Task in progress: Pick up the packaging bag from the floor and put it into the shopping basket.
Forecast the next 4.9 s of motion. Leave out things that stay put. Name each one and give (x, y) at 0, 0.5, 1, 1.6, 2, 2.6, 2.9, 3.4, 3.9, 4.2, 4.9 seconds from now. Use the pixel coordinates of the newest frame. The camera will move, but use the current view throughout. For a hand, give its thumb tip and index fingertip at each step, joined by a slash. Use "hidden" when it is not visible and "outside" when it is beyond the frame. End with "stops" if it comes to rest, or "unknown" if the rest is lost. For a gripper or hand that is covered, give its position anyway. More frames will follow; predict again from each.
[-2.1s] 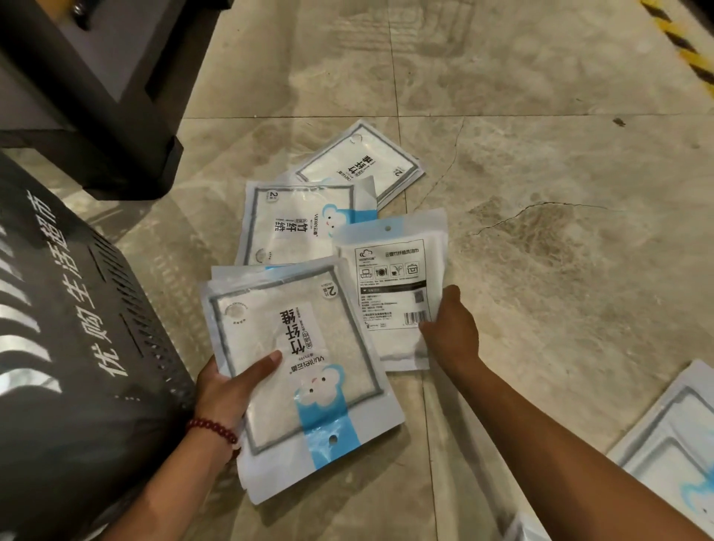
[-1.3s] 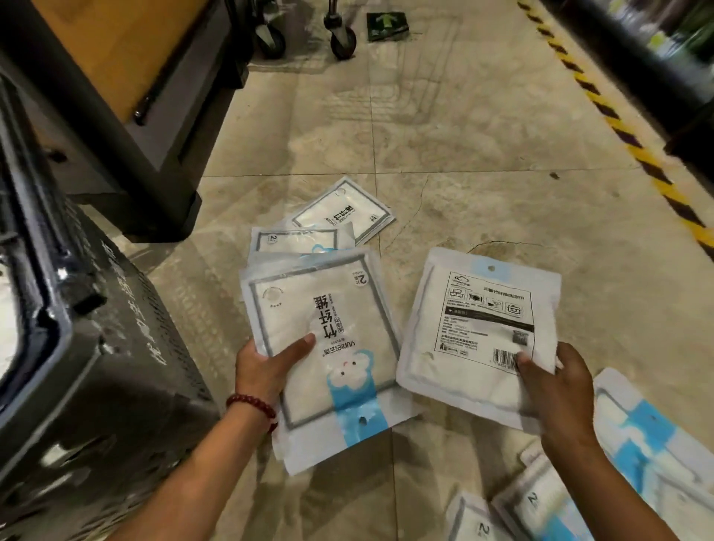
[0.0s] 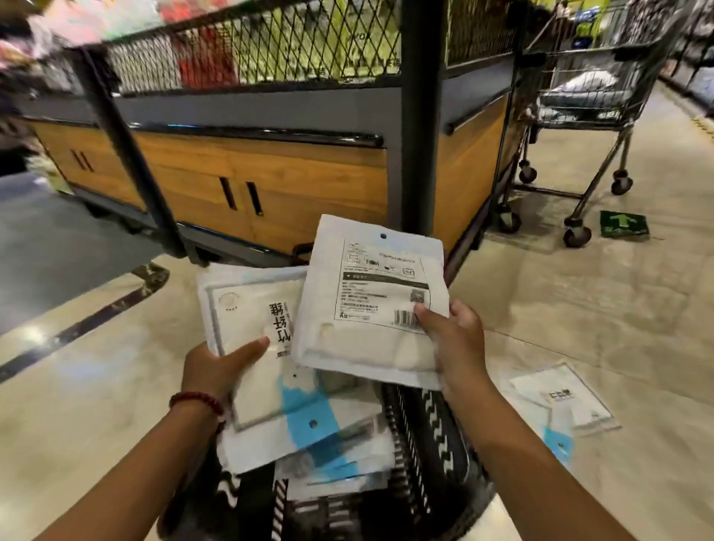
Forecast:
stack of white and blue cloth packets: (284, 363) (312, 394) (314, 416) (322, 446) (322, 446) (322, 446) (322, 446) (322, 446) hidden hidden hidden
white cloth packet with barcode label: (374, 303) (345, 335) (348, 358) (335, 353) (317, 385) (314, 389) (314, 389) (314, 389) hidden hidden hidden
white and blue cloth packet: (535, 429) (535, 429) (535, 429) (535, 429) (535, 429) (535, 429) (535, 429) (535, 429) (535, 429) (535, 429) (519, 430)
left hand: (266, 343)/(255, 339) (301, 375)/(296, 372) (299, 386)/(287, 391) (266, 343)/(266, 331) (242, 359)/(216, 334) (243, 349)/(218, 327) (322, 331)/(305, 316) (590, 474)/(564, 435) (507, 457)/(490, 444) (478, 449)/(464, 439) (491, 435)/(473, 436)
right hand: (413, 308)/(416, 297) (373, 341)/(374, 333) (377, 352)/(376, 345) (363, 348)/(365, 340) (337, 390)/(345, 377) (350, 371)/(351, 370) (412, 341)/(408, 338) outside/(694, 527) (561, 461)/(565, 447) (517, 420)/(531, 389) (531, 436)/(535, 430)

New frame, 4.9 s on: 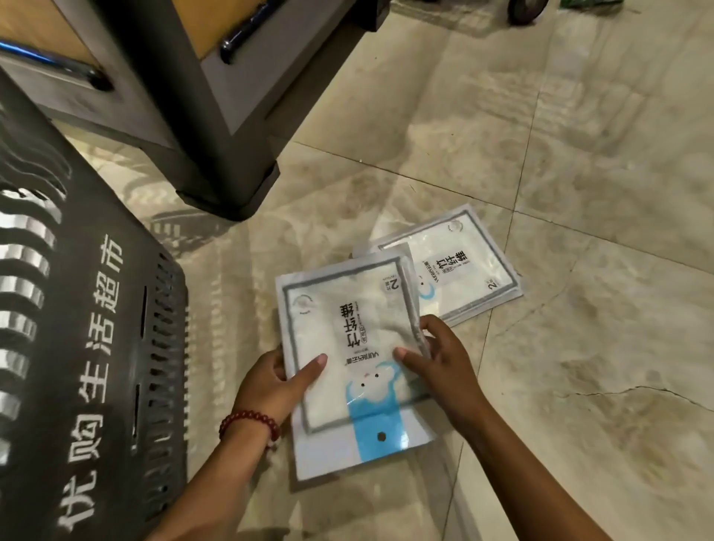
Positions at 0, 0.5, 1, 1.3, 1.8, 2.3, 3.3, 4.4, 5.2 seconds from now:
white and blue cloth packet: (359, 359) (319, 344) (302, 349) (330, 386) outside outside hidden outside hidden
white and blue cloth packet: (452, 268) (452, 268) (439, 276) (499, 335) outside outside outside hidden hidden
left hand: (326, 356)/(306, 352) (306, 342)/(286, 327) (294, 348)/(276, 336) (317, 373)/(291, 351) (390, 516)/(368, 462) outside outside outside outside
right hand: (388, 352)/(400, 337) (423, 302)/(448, 314) (440, 306)/(470, 301) (512, 363)/(529, 356) outside outside outside outside outside

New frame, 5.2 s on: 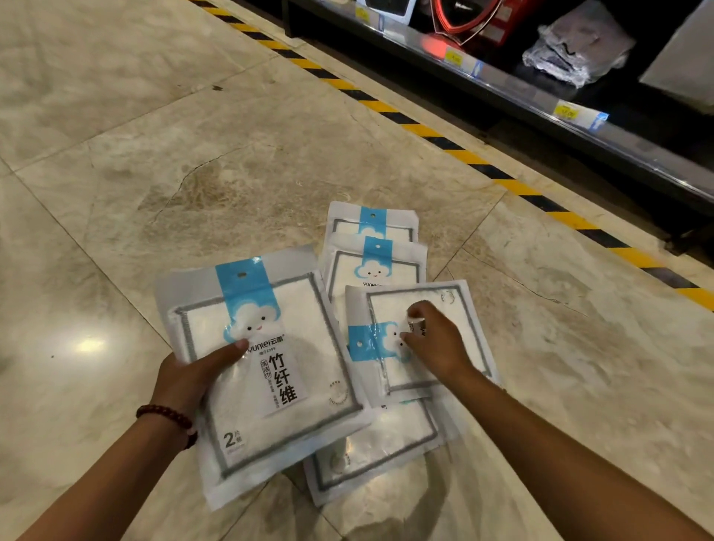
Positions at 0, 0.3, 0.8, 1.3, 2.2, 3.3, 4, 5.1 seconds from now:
white and blue cloth packet: (268, 370) (263, 388) (233, 390) (145, 351) hidden hidden outside hidden
white and blue cloth packet: (422, 338) (413, 336) (419, 365) (296, 294) hidden hidden hidden hidden
left hand: (245, 345)/(232, 337) (242, 357)/(231, 352) (207, 361)/(197, 354) (71, 323)/(75, 309) unknown
right hand: (405, 332)/(409, 310) (418, 328)/(409, 275) (417, 356)/(433, 317) (344, 297)/(358, 284) unknown

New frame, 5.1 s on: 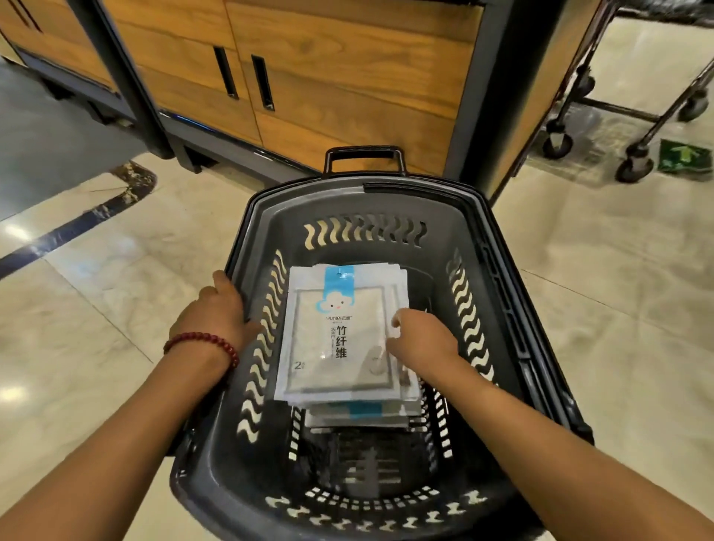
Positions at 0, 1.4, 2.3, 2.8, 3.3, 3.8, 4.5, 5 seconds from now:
left hand: (263, 317)/(226, 287) outside outside outside outside outside outside outside
right hand: (395, 335)/(396, 324) outside outside outside outside outside outside outside

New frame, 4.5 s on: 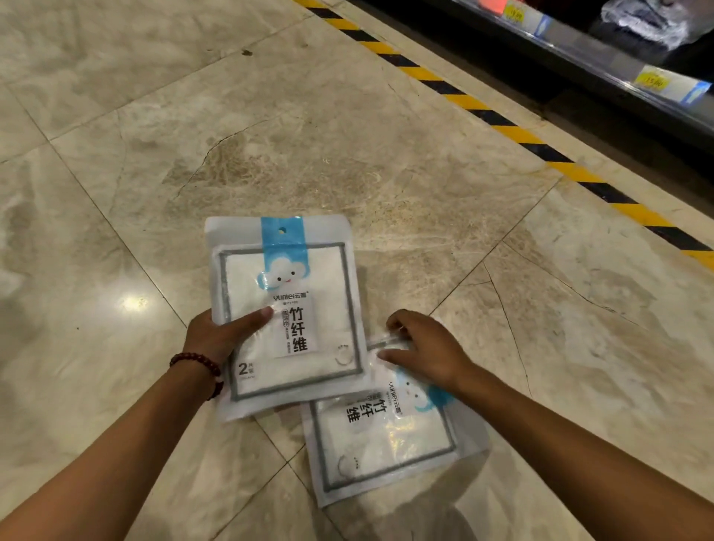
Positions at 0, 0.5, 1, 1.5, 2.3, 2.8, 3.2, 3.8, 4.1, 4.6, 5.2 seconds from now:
white and blue cloth packet: (287, 315) (239, 303) (175, 264) outside hidden hidden hidden hidden hidden hidden hidden
white and blue cloth packet: (388, 422) (386, 413) (349, 324) (153, 274) hidden hidden hidden hidden hidden hidden hidden
left hand: (268, 311)/(253, 309) (223, 300)/(211, 303) (162, 272)/(153, 272) outside unknown
right hand: (379, 361)/(385, 325) (407, 385)/(403, 343) (377, 315)/(390, 312) (235, 266)/(236, 261) unknown

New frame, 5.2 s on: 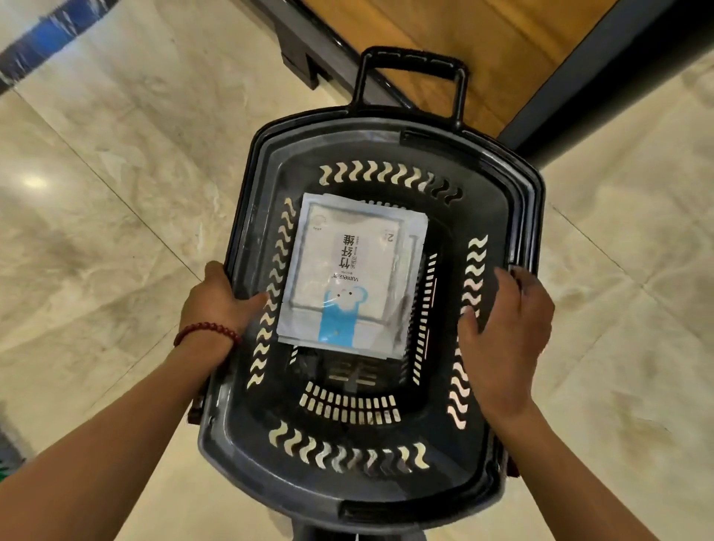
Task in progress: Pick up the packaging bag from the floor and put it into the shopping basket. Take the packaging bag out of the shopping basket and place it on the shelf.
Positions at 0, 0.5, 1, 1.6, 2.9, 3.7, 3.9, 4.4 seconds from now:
black plastic shopping basket: (371, 312) (369, 314) (336, 353) outside hidden hidden outside outside
white and blue cloth packet: (351, 276) (355, 281) (295, 326) hidden hidden hidden hidden hidden
left hand: (270, 287)/(231, 277) (271, 271)/(238, 271) (173, 328)/(134, 345) unknown
right hand: (474, 308)/(510, 274) (489, 325)/(512, 332) (477, 339)/(499, 334) unknown

